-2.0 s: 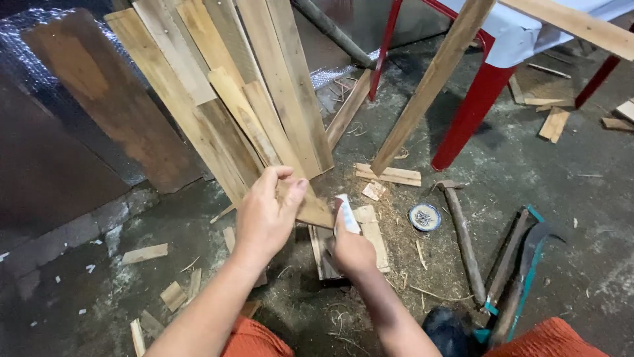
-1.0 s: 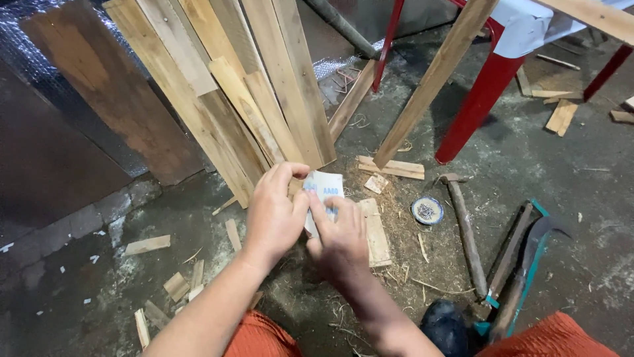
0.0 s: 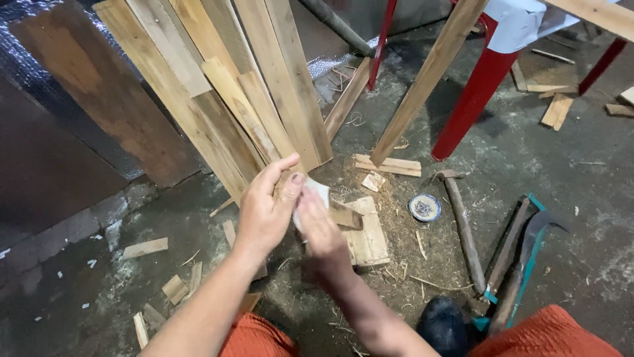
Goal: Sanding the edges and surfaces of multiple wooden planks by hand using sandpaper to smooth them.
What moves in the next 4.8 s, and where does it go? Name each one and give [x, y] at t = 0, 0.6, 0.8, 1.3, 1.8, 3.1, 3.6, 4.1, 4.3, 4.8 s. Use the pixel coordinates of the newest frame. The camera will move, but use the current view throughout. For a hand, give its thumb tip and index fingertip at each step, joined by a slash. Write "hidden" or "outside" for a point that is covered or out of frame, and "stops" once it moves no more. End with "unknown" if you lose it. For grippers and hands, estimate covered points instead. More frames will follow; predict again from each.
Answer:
short wooden plank: [319, 204] [298, 207] [298, 214] [299, 212] [316, 209] [290, 207] [291, 211] [296, 209] [308, 215] [327, 223]
piece of sandpaper: [312, 199] [314, 208] [346, 226] [348, 224] [317, 180] [312, 199] [339, 245] [321, 206] [347, 225] [346, 217]
left hand: [299, 175]/[298, 158] [258, 178]/[262, 162] [246, 179]/[250, 167] [254, 175]/[247, 157] [289, 176]/[290, 169] [260, 150]/[270, 184] [235, 143]/[232, 145] [271, 158]/[263, 134] [297, 180]/[286, 135] [323, 209]/[313, 139]
right hand: [306, 214]/[294, 197] [315, 229]/[301, 205] [338, 234]/[337, 217] [345, 242]/[342, 220] [333, 229]/[313, 180] [325, 228]/[297, 195] [343, 240]/[333, 223] [330, 225]/[308, 198] [354, 239]/[335, 224] [360, 233]/[337, 219]

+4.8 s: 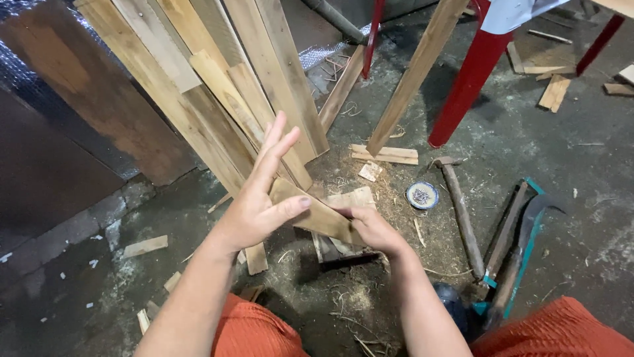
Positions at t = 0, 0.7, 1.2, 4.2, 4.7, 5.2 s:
short wooden plank: [317, 216] [294, 210] [302, 201] hidden hidden hidden
piece of sandpaper: [342, 208] [349, 225] [354, 223] hidden hidden hidden
left hand: [313, 202]/[300, 131] [266, 162]/[260, 146] [270, 167]/[259, 136] unknown
right hand: [356, 225]/[333, 211] [342, 228]/[337, 217] [352, 239]/[341, 219] unknown

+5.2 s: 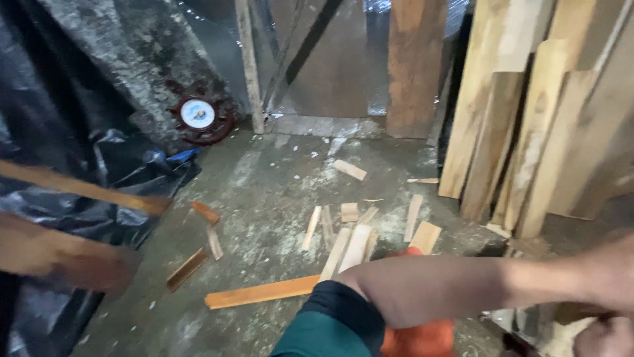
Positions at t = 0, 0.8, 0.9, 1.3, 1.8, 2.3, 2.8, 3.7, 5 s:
short wooden plank: hidden [633, 261] outside outside [628, 269] [618, 261] outside [615, 252] outside
piece of sandpaper: hidden [572, 319] [598, 282] [584, 309] outside [622, 300] [594, 339] [619, 283] outside
right hand: [583, 311]/[588, 298] [549, 325]/[567, 314] [568, 310]/[595, 280] [566, 337]/[582, 315] [610, 302]/outside [596, 321]/[613, 283] [583, 355]/[588, 325] [599, 322]/[603, 288] outside

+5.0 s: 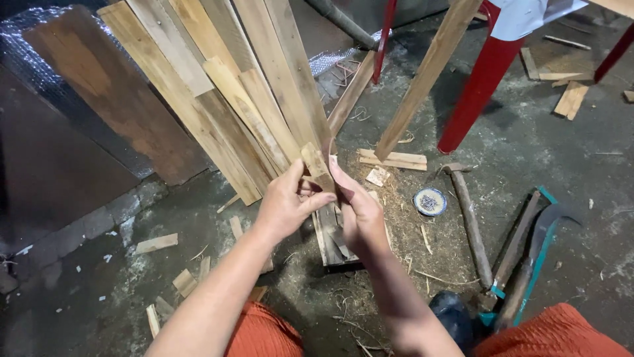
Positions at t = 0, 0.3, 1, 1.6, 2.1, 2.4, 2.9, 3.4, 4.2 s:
short wooden plank: [321, 174] [326, 185] [383, 191] [464, 164] [464, 184] [429, 205] [461, 191] [463, 192] [453, 196]
piece of sandpaper: [332, 159] [362, 218] [368, 164] [434, 158] [412, 200] [486, 140] [405, 202] [384, 220] [377, 223]
left hand: [335, 195]/[309, 176] [327, 187]/[305, 171] [376, 192]/[381, 139] [444, 193]/[456, 171] [419, 224]/[426, 197] [506, 184]/[509, 153] [410, 228]/[416, 196] [390, 242]/[400, 213] [384, 226]/[384, 227]
right hand: [345, 197]/[327, 167] [368, 228]/[356, 213] [387, 163]/[398, 114] [500, 134]/[460, 128] [532, 135]/[491, 125] [543, 142]/[488, 145] [541, 141]/[501, 124] [542, 149]/[511, 126] [512, 154]/[484, 144]

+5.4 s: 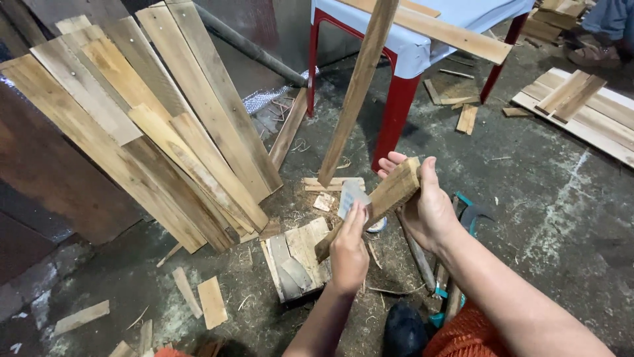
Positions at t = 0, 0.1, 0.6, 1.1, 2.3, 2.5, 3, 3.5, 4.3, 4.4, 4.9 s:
short wooden plank: [376, 203] [379, 202] [380, 199] [380, 197] [342, 229] [348, 223] [350, 222] [375, 203] [379, 198] [377, 197] [372, 198]
piece of sandpaper: [353, 199] [364, 188] [364, 180] [342, 210] [375, 162] [374, 173] [369, 187] [321, 241] [359, 196] [370, 190] [338, 207]
left hand: [357, 227]/[364, 203] [365, 221]/[375, 197] [366, 209]/[377, 189] [346, 234]/[353, 209] [395, 193]/[396, 160] [396, 207]/[389, 174] [388, 216]/[382, 185] [329, 244]/[323, 238] [366, 212]/[364, 188] [377, 220]/[376, 195] [353, 227]/[344, 205]
right hand: [442, 156]/[392, 152] [436, 156]/[388, 152] [430, 159]/[380, 154] [438, 151]/[397, 146] [420, 163]/[379, 166] [431, 161]/[382, 160] [415, 158]/[389, 151] [422, 154]/[407, 144] [425, 151]/[395, 155] [422, 152]/[394, 160] [433, 152]/[399, 141]

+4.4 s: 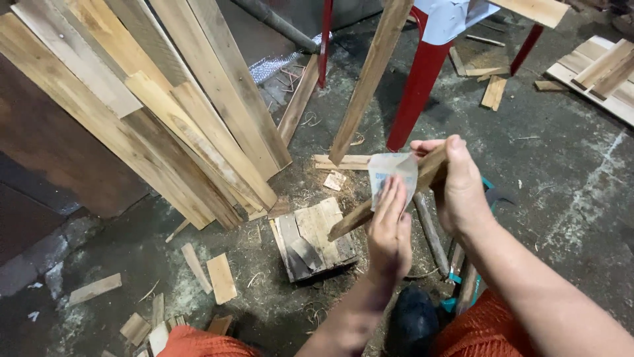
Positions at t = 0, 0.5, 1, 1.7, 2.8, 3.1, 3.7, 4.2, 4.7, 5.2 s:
short wooden plank: [401, 185] [397, 187] [397, 192] [395, 187] [395, 183] [393, 187] [393, 188] [382, 185] [374, 181] [373, 185]
piece of sandpaper: [392, 177] [355, 194] [370, 195] [342, 212] [368, 176] [342, 214] [346, 204] [346, 181] [350, 192] [357, 176]
left hand: [398, 210]/[399, 182] [371, 217]/[361, 192] [395, 225]/[394, 198] [359, 226]/[354, 203] [376, 204]/[376, 174] [357, 216]/[351, 198] [360, 219]/[359, 195] [356, 203]/[353, 178] [366, 213]/[358, 186] [376, 215]/[372, 182]
right hand: [462, 134]/[423, 143] [481, 137]/[432, 120] [433, 146]/[422, 153] [460, 133]/[423, 150] [443, 133]/[410, 150] [448, 133]/[408, 145] [461, 132]/[411, 137] [412, 145]/[393, 148] [394, 145]/[374, 121] [420, 136]/[372, 141]

